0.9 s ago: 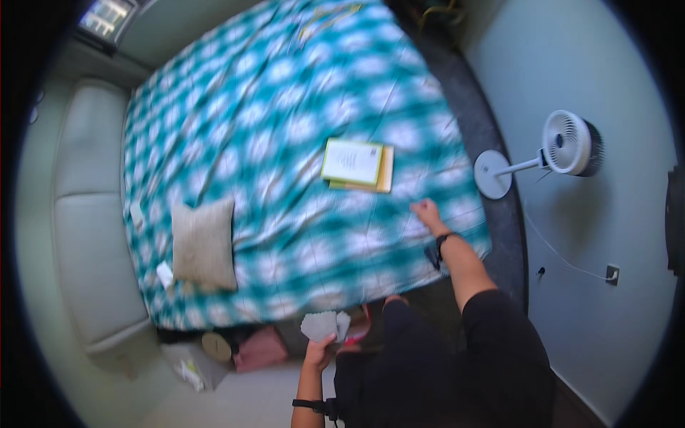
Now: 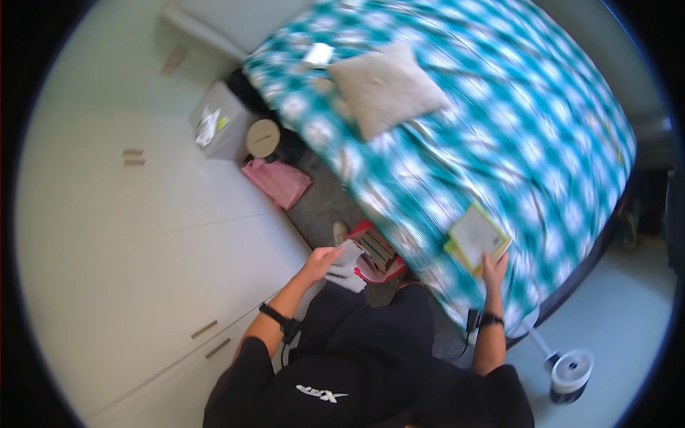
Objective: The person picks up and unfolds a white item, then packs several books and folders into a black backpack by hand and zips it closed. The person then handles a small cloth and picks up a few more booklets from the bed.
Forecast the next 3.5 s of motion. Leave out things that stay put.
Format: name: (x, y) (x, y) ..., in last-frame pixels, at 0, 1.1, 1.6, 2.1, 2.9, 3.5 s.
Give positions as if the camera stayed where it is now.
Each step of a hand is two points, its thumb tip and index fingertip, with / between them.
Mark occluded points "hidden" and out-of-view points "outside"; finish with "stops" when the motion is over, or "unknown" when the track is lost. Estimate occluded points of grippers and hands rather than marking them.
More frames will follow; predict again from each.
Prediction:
white book with lime-green border: (478, 234) (239, 131) (216, 132) (214, 97) hidden hidden
cream book with green and orange bands: (464, 257) (232, 63) (221, 58) (215, 100) (277, 79) (316, 93)
left hand: (340, 249)/(344, 255) (218, 145)/(228, 136) (199, 139)/(204, 129) (196, 103)/(208, 92) (255, 86)/(256, 92) (230, 144)/(226, 129)
right hand: (485, 251)/(497, 247) (243, 60)/(252, 66) (231, 39)/(238, 42) (210, 65)/(223, 58) (285, 72)/(290, 79) (322, 94)/(331, 97)

